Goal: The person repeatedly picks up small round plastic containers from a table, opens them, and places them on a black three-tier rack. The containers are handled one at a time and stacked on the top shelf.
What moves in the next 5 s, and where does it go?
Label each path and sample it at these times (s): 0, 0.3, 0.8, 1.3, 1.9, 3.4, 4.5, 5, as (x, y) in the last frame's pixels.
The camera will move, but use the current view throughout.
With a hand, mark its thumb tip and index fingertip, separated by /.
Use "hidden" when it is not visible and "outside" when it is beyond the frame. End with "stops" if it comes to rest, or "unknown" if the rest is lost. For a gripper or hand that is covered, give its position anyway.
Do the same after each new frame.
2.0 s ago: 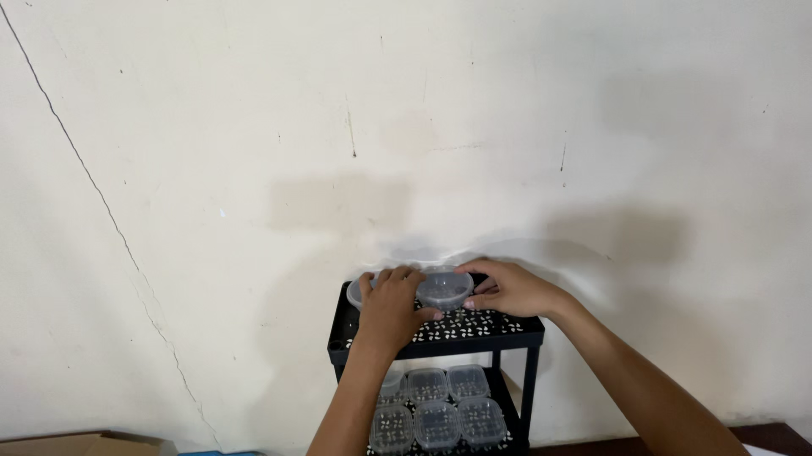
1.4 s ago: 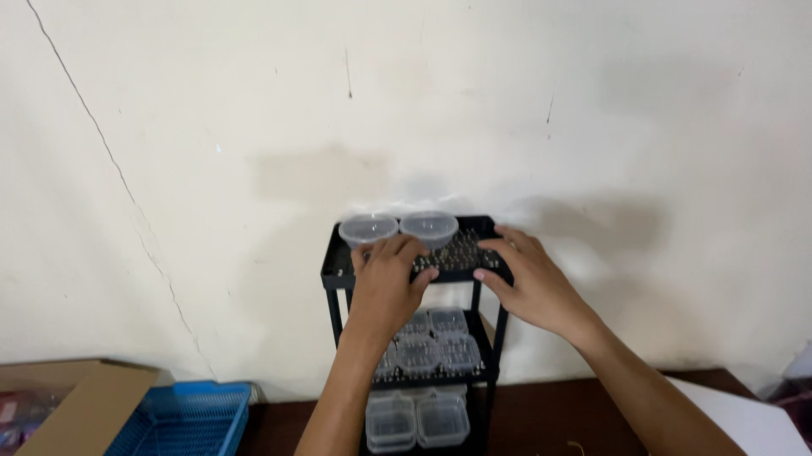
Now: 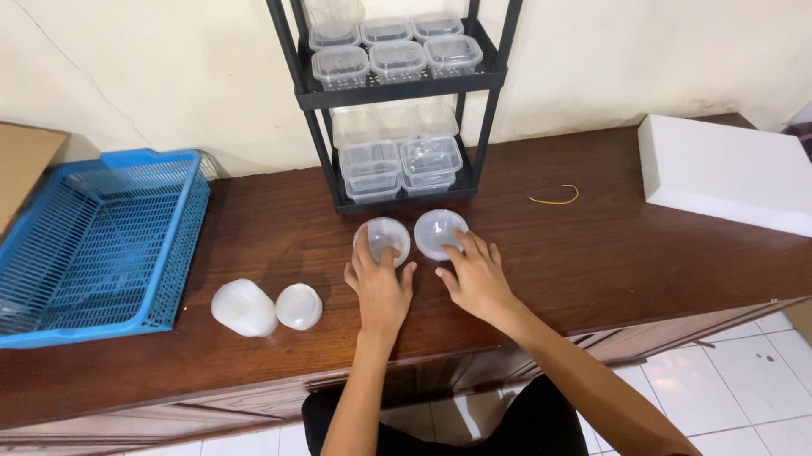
round clear plastic bowl: hidden hidden hidden hidden hidden (381, 237) (380, 238) (395, 282)
round clear plastic lid: hidden hidden hidden hidden hidden (443, 231) (441, 231) (457, 259)
left hand: (411, 268)/(397, 255) (395, 262)/(392, 250) (399, 259)/(392, 252) (399, 256)/(392, 251) (395, 256)/(390, 253) (394, 255)/(389, 252) (395, 258)/(390, 253) (414, 315)/(408, 305)
right hand: (440, 273)/(445, 247) (450, 262)/(446, 247) (451, 258)/(446, 248) (450, 258)/(448, 251) (455, 253)/(445, 246) (448, 259)/(452, 253) (427, 254)/(434, 226) (445, 289)/(458, 268)

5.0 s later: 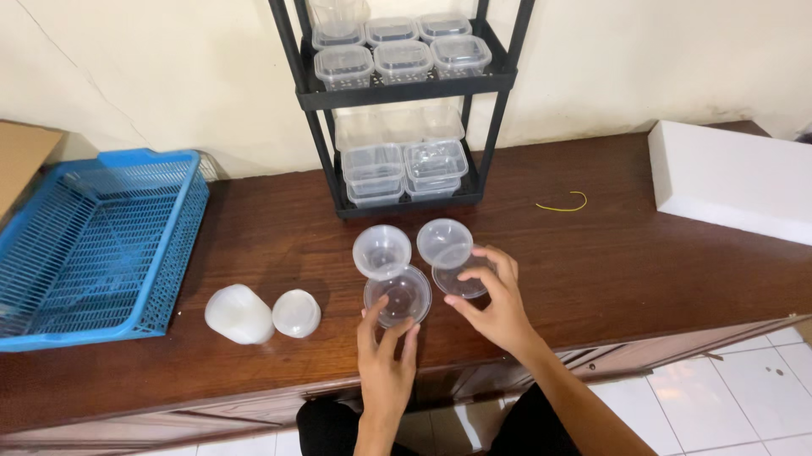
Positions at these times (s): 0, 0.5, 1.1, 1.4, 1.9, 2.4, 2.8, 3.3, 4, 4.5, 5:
round clear plastic bowl: (397, 295) (410, 313) (421, 310) (422, 312) (428, 317) (426, 316) (425, 316) (427, 317) (434, 315) stops
round clear plastic lid: (462, 271) (474, 306) (469, 302) (464, 296) (433, 311) (427, 311) (425, 312) (427, 313) (434, 312) stops
left hand: (416, 329)/(411, 319) (433, 350)/(380, 298) (441, 341)/(397, 295) (445, 343)/(395, 296) (446, 342)/(394, 300) (440, 347)/(386, 294) (410, 355)/(392, 301) (408, 321)/(399, 298) (418, 327)/(400, 298) (414, 285)/(420, 292) (427, 283)/(431, 292)
right hand: (449, 302)/(463, 281) (468, 342)/(496, 279) (471, 320)/(488, 278) (470, 311)/(480, 270) (440, 337)/(433, 328) (434, 350)/(429, 336) (432, 353)/(428, 337) (430, 351)/(428, 322) (440, 330)/(452, 281) (455, 285)/(435, 288) (453, 279)/(438, 293)

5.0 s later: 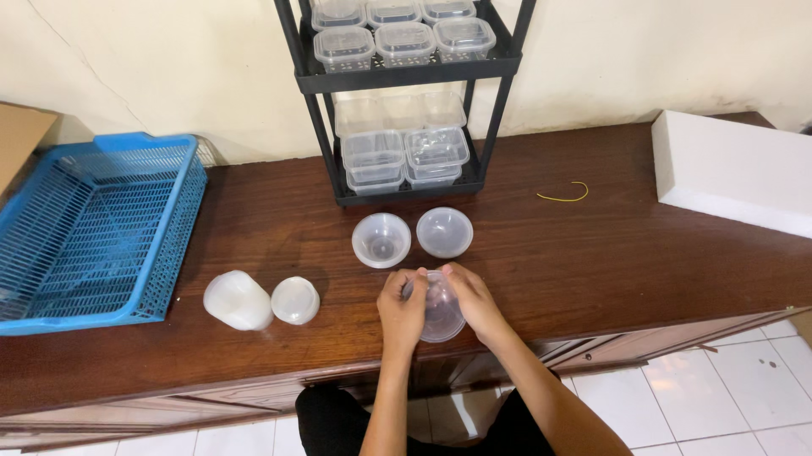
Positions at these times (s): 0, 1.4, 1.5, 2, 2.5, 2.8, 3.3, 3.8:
left hand: (423, 271)/(426, 281) (415, 276)/(427, 281) (416, 277)/(428, 283) (410, 279)/(428, 287) (410, 277)/(431, 287) (407, 282)/(430, 291) stops

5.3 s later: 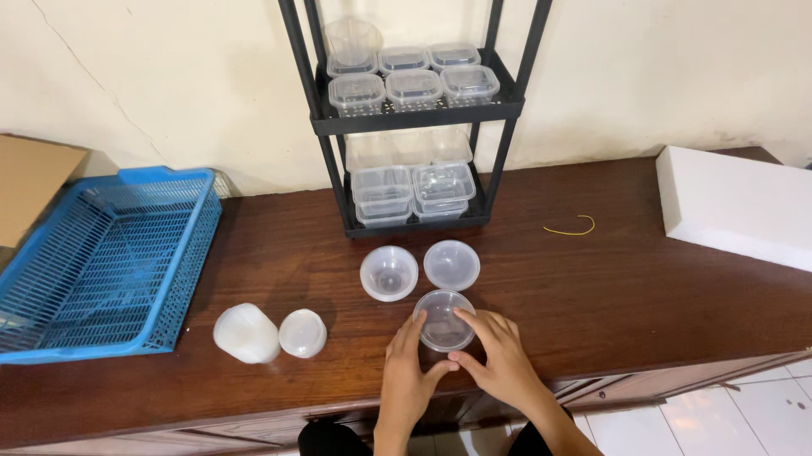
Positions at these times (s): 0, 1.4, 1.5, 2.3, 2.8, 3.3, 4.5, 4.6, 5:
round clear plastic bowl: (445, 322) (465, 114) (478, 44) outside outside outside outside outside outside
round clear plastic lid: (445, 319) (466, 104) (479, 30) outside outside outside outside outside outside
left hand: (457, 364)/(421, 309) (458, 211)/(418, 161) (468, 170)/(422, 116) outside outside outside outside outside outside
right hand: (451, 356)/(458, 310) (474, 226)/(500, 170) (485, 182)/(513, 120) outside outside outside outside outside outside

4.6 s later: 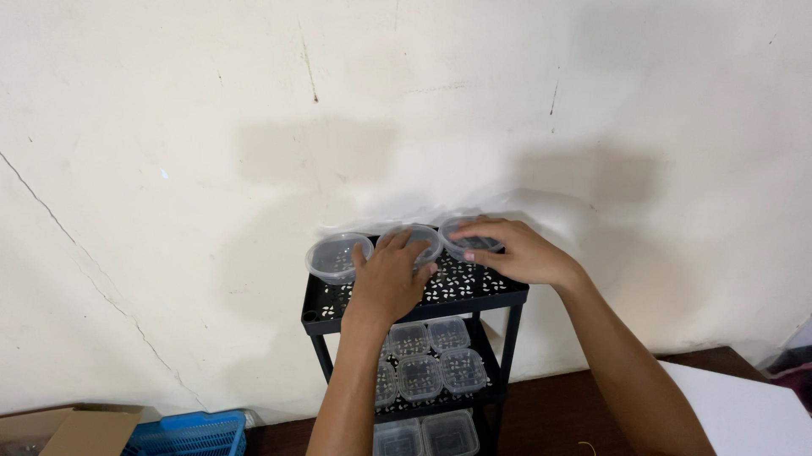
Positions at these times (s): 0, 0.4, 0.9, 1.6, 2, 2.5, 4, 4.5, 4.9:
left hand: (432, 268)/(426, 246) (424, 267)/(424, 247) (423, 272)/(416, 242) (439, 390)/(434, 357) (469, 449)/(470, 426) outside outside outside outside
right hand: (464, 258)/(450, 239) (469, 260)/(455, 247) (468, 256)/(457, 237) (470, 385)/(458, 357) outside/(470, 433) outside outside outside outside

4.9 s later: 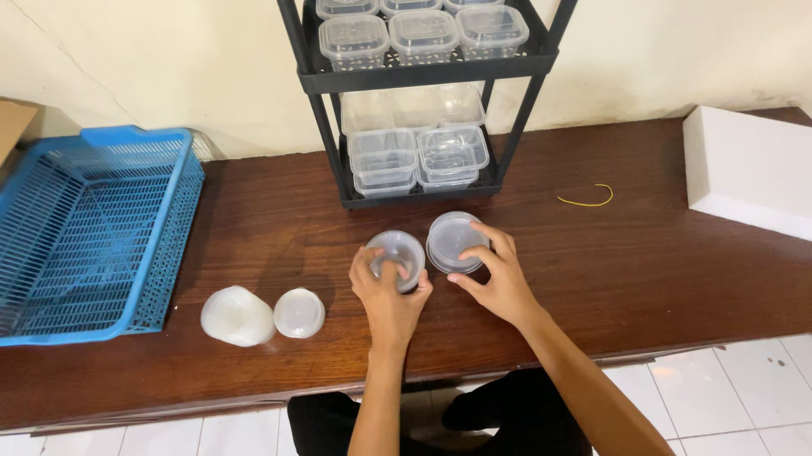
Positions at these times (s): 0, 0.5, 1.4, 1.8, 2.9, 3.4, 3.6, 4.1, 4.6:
round clear plastic bowl: (395, 260) (398, 253) (428, 322) (432, 334) (438, 333) (442, 325) stops
round clear plastic lid: (458, 239) (460, 240) (491, 267) (499, 309) (451, 310) (444, 318) stops
left hand: (423, 275)/(401, 273) (423, 274)/(384, 223) (461, 363)/(416, 301) (468, 384)/(417, 313) (466, 356)/(407, 293) (460, 352)/(410, 293) (458, 352)/(410, 290) (415, 327)/(412, 293) (414, 328)/(412, 294)
right hand: (451, 281)/(463, 260) (451, 283)/(463, 263) (497, 303)/(507, 287) (502, 344)/(512, 302) (466, 344)/(465, 332) (459, 355)/(452, 347) stops

